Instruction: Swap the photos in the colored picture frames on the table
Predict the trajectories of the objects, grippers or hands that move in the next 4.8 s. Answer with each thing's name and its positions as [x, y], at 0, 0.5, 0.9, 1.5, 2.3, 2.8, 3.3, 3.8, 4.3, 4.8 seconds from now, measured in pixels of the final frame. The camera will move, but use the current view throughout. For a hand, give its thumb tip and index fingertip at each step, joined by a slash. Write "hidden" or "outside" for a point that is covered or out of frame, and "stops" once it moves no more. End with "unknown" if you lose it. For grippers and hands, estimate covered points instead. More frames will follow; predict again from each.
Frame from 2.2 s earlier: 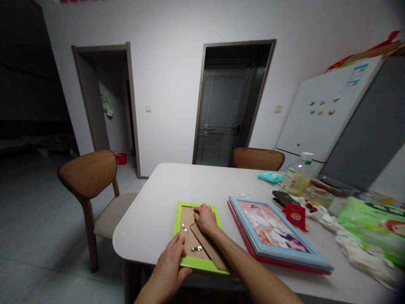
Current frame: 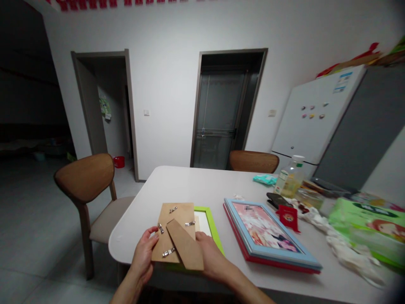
brown backing board with stand: [178, 235] [145, 230] [143, 233] stops
photo of woman in dress with cream card back: [201, 223] [201, 223] [201, 223] [198, 230] [163, 231] [164, 233] [183, 217] [209, 224] [199, 236] [200, 237]
left hand: [162, 234]/[158, 229] [134, 228]/[132, 223] [153, 235]/[153, 223] [198, 259]/[194, 235] [149, 235]/[146, 224] [152, 237]/[149, 231] [164, 231]/[165, 225] [197, 253]/[199, 250] [185, 266]/[183, 245] [189, 278]/[189, 251]
right hand: [189, 255]/[185, 242] [201, 241]/[198, 238] [199, 247]/[195, 245] [215, 228]/[216, 213] [216, 234]/[216, 220] [215, 237]/[213, 226] [198, 229]/[191, 226] [204, 216]/[198, 215] [207, 222]/[203, 214] [207, 224]/[201, 217]

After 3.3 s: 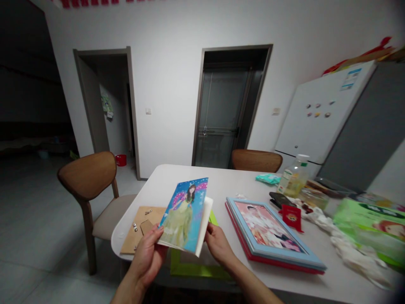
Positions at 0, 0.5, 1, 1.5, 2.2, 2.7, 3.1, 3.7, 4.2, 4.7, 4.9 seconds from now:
green picture frame: [200, 245] [200, 245] [201, 240] [202, 241] [202, 239] [200, 238] [199, 237] [201, 237] [201, 237] [199, 238] [199, 234]
brown backing board with stand: [144, 230] [144, 230] [144, 230] [144, 230] [144, 230] [144, 230] [144, 230] [146, 230] [154, 227] [201, 239] [202, 235]
photo of woman in dress with cream card back: [185, 215] [212, 222] [201, 234] [202, 235] [200, 235] [200, 234] [197, 234] [200, 235] [200, 235] hidden hidden
left hand: [166, 228]/[167, 223] [199, 251]/[201, 248] [187, 264]/[185, 243] [191, 275]/[190, 249] [187, 279]/[188, 266] [188, 277]/[193, 257] [186, 277]/[196, 260] [135, 264]/[138, 239] [150, 251]/[150, 232] [191, 260]/[194, 251] [194, 268]/[195, 258]
right hand: [200, 227]/[193, 224] [206, 214]/[200, 213] [209, 220]/[205, 212] [208, 222]/[203, 216] [204, 220]/[205, 220] [203, 221]/[209, 218] [201, 229]/[202, 215] [152, 253]/[157, 238] [172, 245]/[167, 227] [217, 251]/[207, 240] [214, 249]/[205, 238]

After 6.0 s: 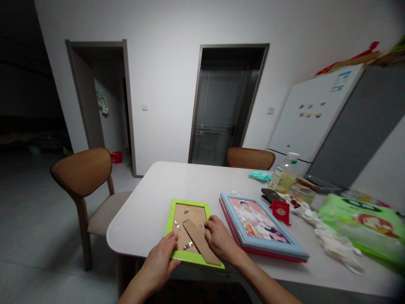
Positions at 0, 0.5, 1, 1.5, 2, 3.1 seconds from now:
green picture frame: [192, 232] [193, 232] [192, 231] [193, 235] [195, 239] [243, 201]
left hand: [175, 261]/[180, 239] [174, 261]/[180, 237] [174, 262]/[179, 236] [175, 267]/[180, 240] [175, 276]/[179, 246] [237, 215]/[218, 197]
right hand: [208, 228]/[205, 231] [188, 254]/[186, 255] [182, 229]/[180, 229] [184, 217]/[181, 215] [190, 209]/[191, 210] [266, 206]/[258, 204]

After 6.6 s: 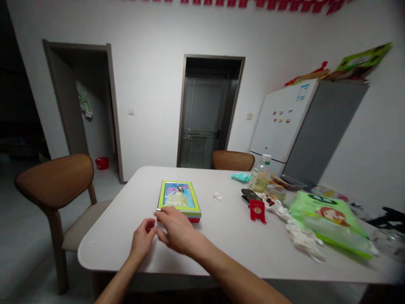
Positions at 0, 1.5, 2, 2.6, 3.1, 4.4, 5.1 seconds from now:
green picture frame: [178, 197] [178, 197] [176, 203] [194, 235] [187, 268] [178, 243] [178, 244]
brown backing board with stand: hidden hidden hidden hidden [185, 267] [175, 243] [175, 245]
photo of woman in dress with cream card back: [178, 196] [178, 196] [176, 201] [197, 234] hidden hidden hidden
right hand: [158, 233]/[156, 220] [187, 177]/[183, 196] [178, 224]/[175, 217] [204, 215]/[204, 205] [207, 250]/[198, 246] [175, 236]/[174, 233] [176, 222]/[176, 220]

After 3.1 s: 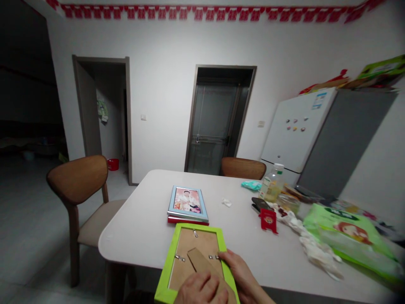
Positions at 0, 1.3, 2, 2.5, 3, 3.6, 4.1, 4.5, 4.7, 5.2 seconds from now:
green picture frame: [198, 266] [189, 244] [190, 244] [191, 245] [191, 246] [194, 247] [192, 245] [195, 248] stops
brown backing board with stand: [198, 263] [187, 242] [187, 243] [189, 244] [189, 242] [189, 235] [149, 230] [143, 235] stops
photo of woman in dress with cream card back: hidden hidden hidden hidden hidden hidden [191, 242] [193, 245] [194, 243] [173, 231]
right hand: [218, 251]/[209, 247] [187, 237]/[185, 234] [187, 224]/[187, 222] [186, 225]/[184, 219] [188, 256]/[184, 250] [194, 242]/[190, 231] [206, 238]/[207, 226] [213, 242]/[213, 226] [213, 240]/[213, 224] [213, 236]/[216, 224]

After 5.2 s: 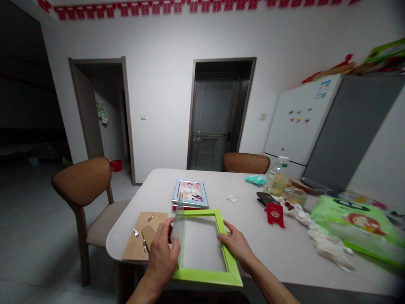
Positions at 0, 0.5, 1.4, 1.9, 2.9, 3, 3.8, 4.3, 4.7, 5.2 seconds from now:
brown backing board with stand: [146, 236] [146, 236] [146, 236] [146, 236] [146, 236] [146, 236] [148, 234] [200, 239] stops
photo of woman in dress with cream card back: [179, 230] [176, 241] [170, 222] [195, 229] [203, 240] [203, 240] [203, 241] hidden hidden hidden
left hand: [174, 240]/[176, 221] [158, 253]/[156, 238] [158, 242]/[168, 229] [185, 239]/[184, 230] [197, 284]/[200, 258] [196, 284]/[201, 259] [141, 259]/[144, 240] [195, 266]/[199, 249] [198, 269]/[199, 255] [196, 278]/[194, 252]
right hand: [219, 233]/[222, 220] [223, 236]/[224, 227] [209, 233]/[205, 223] [210, 226]/[207, 221] [212, 228]/[212, 227] [212, 229]/[213, 228] [154, 256]/[152, 238] [219, 258]/[208, 246] [214, 260]/[207, 247] [210, 238]/[210, 234]

